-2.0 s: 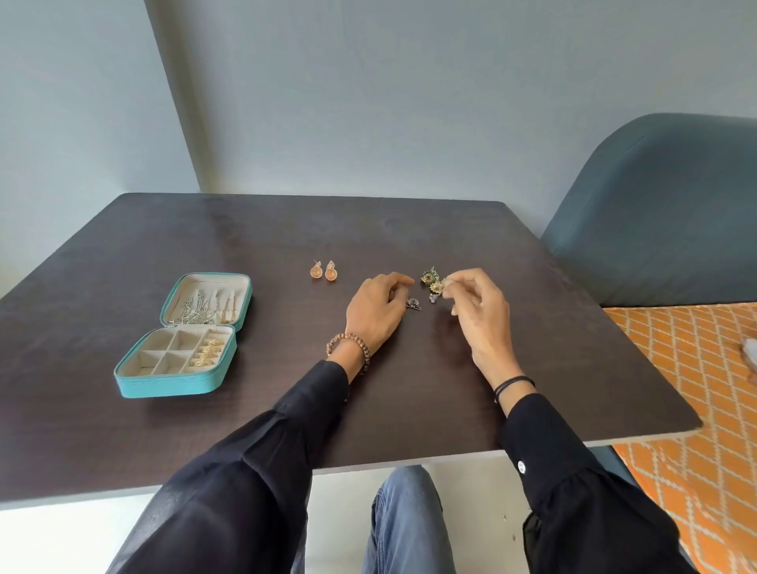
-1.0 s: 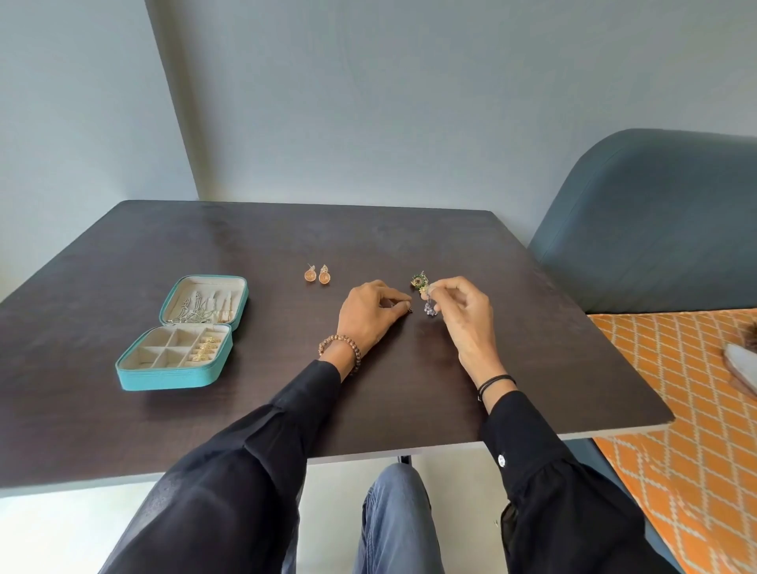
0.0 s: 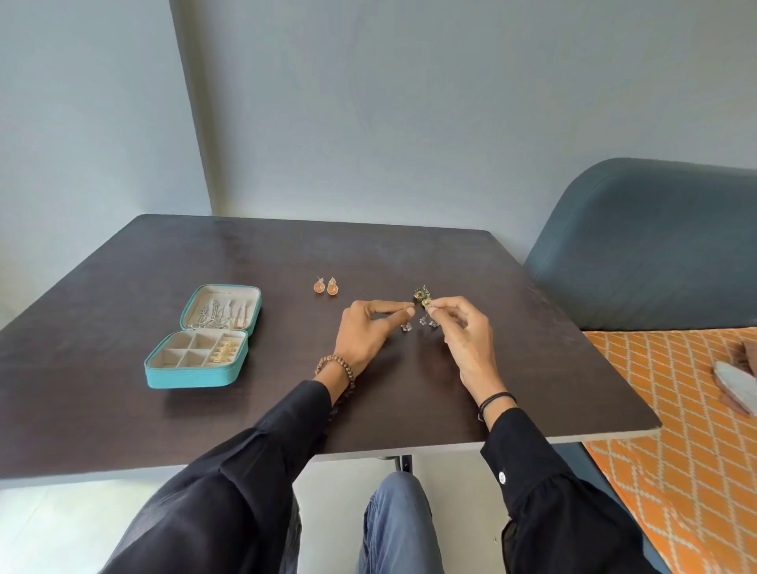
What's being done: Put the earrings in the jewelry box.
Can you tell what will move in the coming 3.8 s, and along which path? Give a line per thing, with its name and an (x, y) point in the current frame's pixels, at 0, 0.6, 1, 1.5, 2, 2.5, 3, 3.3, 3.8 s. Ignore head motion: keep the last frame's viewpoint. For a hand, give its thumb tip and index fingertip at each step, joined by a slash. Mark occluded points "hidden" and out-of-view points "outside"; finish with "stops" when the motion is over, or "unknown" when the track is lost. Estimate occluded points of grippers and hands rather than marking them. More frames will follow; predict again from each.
silver dangling earring: (426, 317) (390, 322) (373, 323) (378, 330) (371, 330) (386, 329) (381, 336) (373, 346) (393, 336)
silver dangling earring: (406, 324) (366, 336) (351, 333) (353, 333) (355, 331) (359, 334) (347, 338) (349, 336) (367, 308)
left hand: (413, 310)/(412, 306) (384, 299)/(386, 308) (378, 283)/(370, 300) (368, 291)/(364, 311) (365, 284)/(363, 303) (370, 320)/(372, 303) (367, 306)/(369, 303) (366, 301)/(371, 302) (363, 311)/(368, 315)
right hand: (432, 311)/(430, 309) (395, 307)/(394, 300) (380, 304)/(375, 299) (383, 313)/(377, 307) (371, 306)/(366, 305) (386, 301)/(379, 304) (381, 309)/(374, 311) (364, 323)/(361, 316) (386, 316)/(380, 321)

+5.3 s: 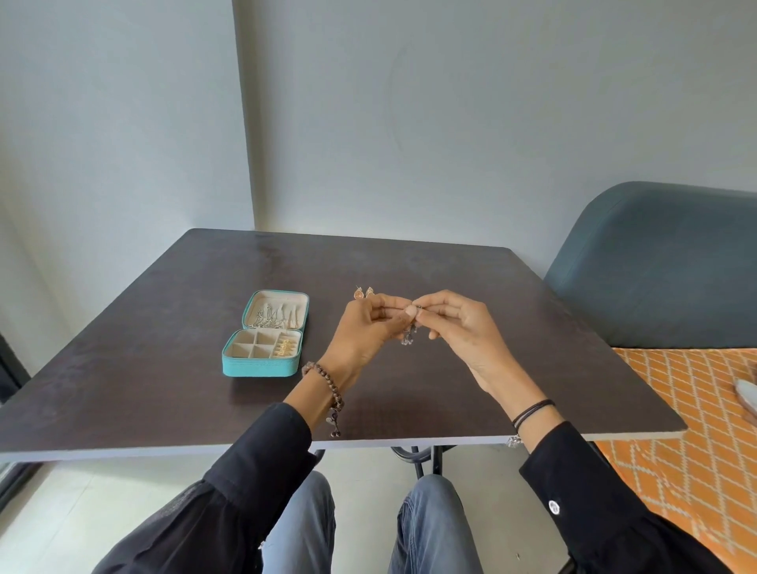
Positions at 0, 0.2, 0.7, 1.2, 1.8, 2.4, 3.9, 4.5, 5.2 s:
silver dangling earring: (410, 331) (410, 335) (421, 337) (402, 339) (385, 344) (380, 325) stops
silver dangling earring: (403, 337) (393, 340) (388, 338) (379, 340) (373, 339) (369, 326) (366, 319) stops
left hand: (412, 313)/(413, 310) (411, 309)/(410, 308) (398, 306)/(404, 302) (388, 317)/(390, 311) (376, 313)/(376, 315) (365, 301)/(366, 304) (451, 303)/(446, 302) (453, 299)/(446, 299) (462, 292)/(453, 300)
right hand: (416, 314)/(414, 309) (415, 313)/(416, 307) (421, 312)/(416, 306) (405, 321)/(400, 314) (387, 320)/(385, 318) (377, 306)/(376, 306) (461, 315)/(459, 311) (453, 315)/(458, 312) (458, 309)/(461, 307)

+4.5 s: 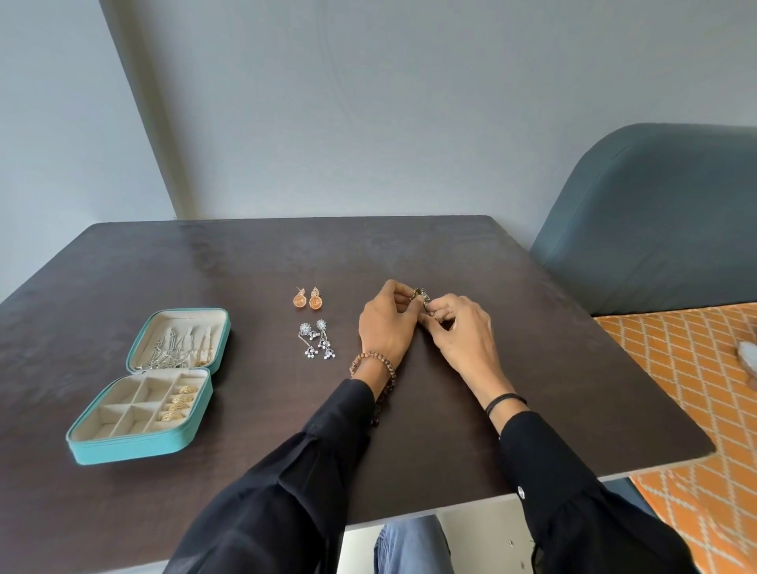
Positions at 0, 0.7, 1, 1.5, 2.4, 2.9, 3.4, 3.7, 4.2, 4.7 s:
gold and green earring: (419, 296) (406, 310) (400, 317) (387, 331) (342, 359) (323, 388) (308, 383) (312, 395) (320, 392) (313, 391)
gold and green earring: (427, 310) (431, 307) (422, 314) (410, 336) (358, 377) (344, 392) (338, 389) (336, 392) (331, 392) (332, 386)
left hand: (418, 296)/(411, 297) (428, 290)/(418, 299) (418, 303)/(414, 303) (380, 320)/(390, 334) (338, 356)/(335, 344) (321, 382)/(323, 370) (267, 370)/(303, 370) (293, 384)/(311, 382) (304, 385)/(307, 381) (299, 367)/(306, 375)
right hand: (420, 316)/(426, 311) (424, 311)/(429, 308) (416, 323)/(428, 319) (413, 332)/(414, 329) (354, 370)/(366, 357) (338, 385)/(340, 371) (350, 362)/(327, 376) (338, 391)/(330, 375) (327, 387)/(324, 378) (332, 371)/(330, 372)

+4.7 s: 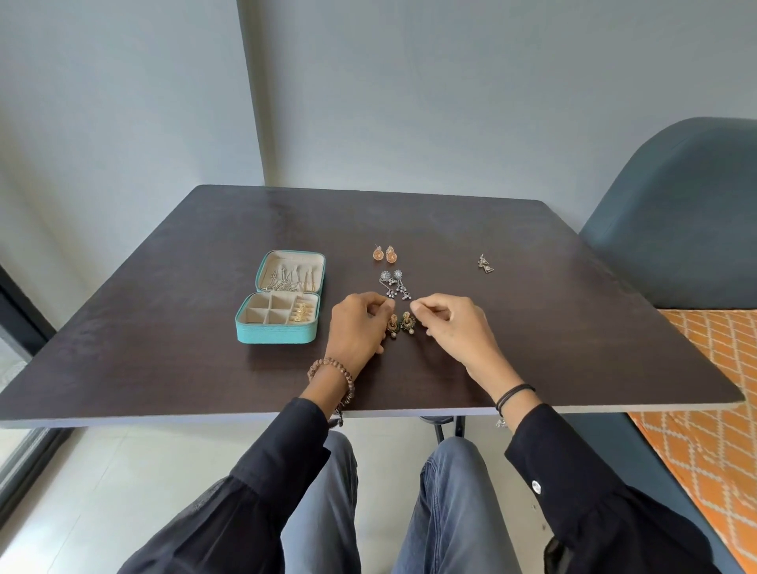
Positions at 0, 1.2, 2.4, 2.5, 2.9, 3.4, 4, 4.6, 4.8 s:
small silver earring: (481, 259) hidden (498, 260) (504, 255) (517, 255) (515, 265) hidden hidden hidden
small silver earring: (487, 267) (487, 267) (487, 267) (487, 267) (490, 269) (497, 280) hidden hidden hidden
left hand: (390, 298)/(393, 307) (482, 260)/(479, 259) (483, 260)/(484, 262) (479, 258)/(481, 260) (506, 265)/(498, 263) (500, 265)/(495, 266) (500, 284)/(498, 283) (417, 287)/(431, 279) (423, 283)/(429, 280)
right hand: (415, 304)/(411, 307) (486, 252)/(487, 253) (507, 252)/(498, 250) (512, 250)/(506, 244) (524, 250)/(527, 247) (519, 255)/(522, 254) (497, 278)/(498, 272) (440, 284)/(433, 277) (428, 293)/(420, 282)

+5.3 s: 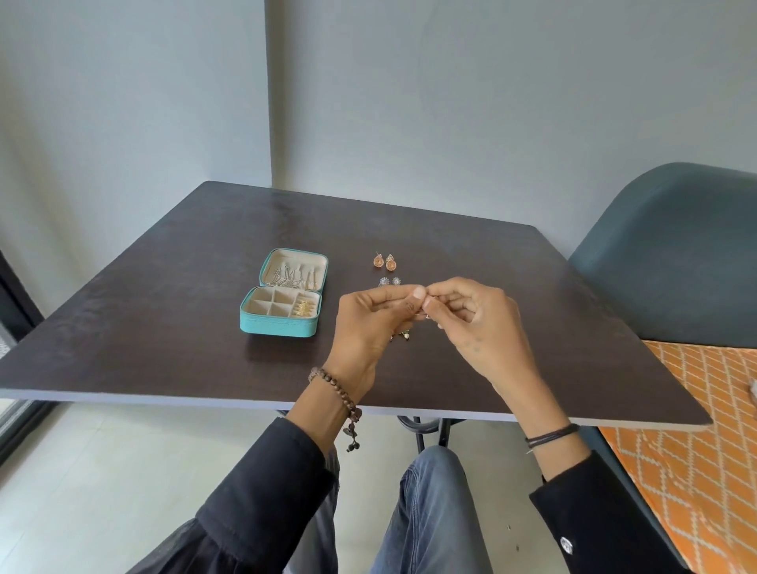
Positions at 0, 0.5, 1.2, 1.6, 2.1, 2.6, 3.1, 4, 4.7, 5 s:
gold and green earring: (389, 328) (389, 328) (389, 328) (389, 328) (389, 328) (389, 328) (389, 328) (390, 320) (394, 321) (382, 307)
gold and green earring: (405, 334) (405, 334) (405, 334) (405, 334) (405, 334) (405, 334) (405, 334) hidden (403, 323) (403, 312)
small silver earring: (435, 321) (400, 303) (337, 297) (287, 281) (273, 297) (273, 304) hidden hidden hidden hidden
small silver earring: hidden (392, 300) (306, 283) (271, 279) (264, 300) (262, 307) hidden hidden hidden hidden
left hand: (423, 297)/(424, 295) (392, 298)/(395, 293) (298, 268)/(308, 268) (264, 268)/(264, 264) (259, 292)/(262, 285) (248, 295)/(255, 282) (268, 286)/(277, 277) (392, 319)/(388, 315) (394, 315)/(395, 311) (370, 285)/(389, 292)
right hand: (427, 301)/(423, 297) (406, 301)/(405, 293) (336, 277)/(325, 278) (278, 282)/(275, 272) (267, 293)/(264, 290) (278, 297)/(269, 292) (300, 296)/(296, 289) (402, 320)/(403, 319) (406, 314)/(403, 307) (429, 283)/(402, 301)

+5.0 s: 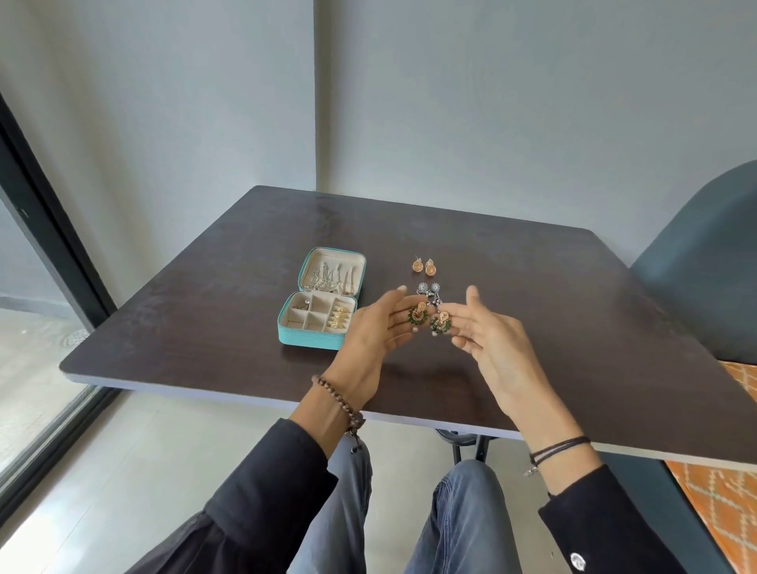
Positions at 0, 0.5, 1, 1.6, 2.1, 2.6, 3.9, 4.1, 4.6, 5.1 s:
silver dangling earring: (435, 295) (435, 295) (435, 295) (435, 295) (435, 295) (435, 295) (439, 303) (439, 303) (447, 304) (458, 321)
silver dangling earring: (422, 291) (422, 291) (422, 291) (422, 291) (422, 291) (422, 291) (428, 303) (429, 302) (425, 304) (428, 323)
gold and green earring: (419, 315) (369, 313) (273, 296) (298, 332) stops
gold and green earring: (441, 321) (390, 315) (288, 309) hidden hidden hidden (294, 331) stops
left hand: (407, 292)/(427, 299) (371, 301)/(372, 292) (277, 287)/(269, 277) (299, 313)/(300, 312) (302, 313)/(301, 312) (277, 298)/(293, 290) (429, 288)/(427, 284) (427, 288)/(429, 286) (425, 281)/(428, 280) (434, 287)/(438, 289)
right hand: (469, 291)/(440, 309) (400, 310)/(395, 298) (298, 307)/(295, 296) (320, 322)/(311, 313) (321, 322)/(313, 312) (332, 318)/(326, 307) (433, 289)/(435, 286) (437, 290)/(436, 287) (456, 294)/(453, 289) (469, 293)/(465, 292)

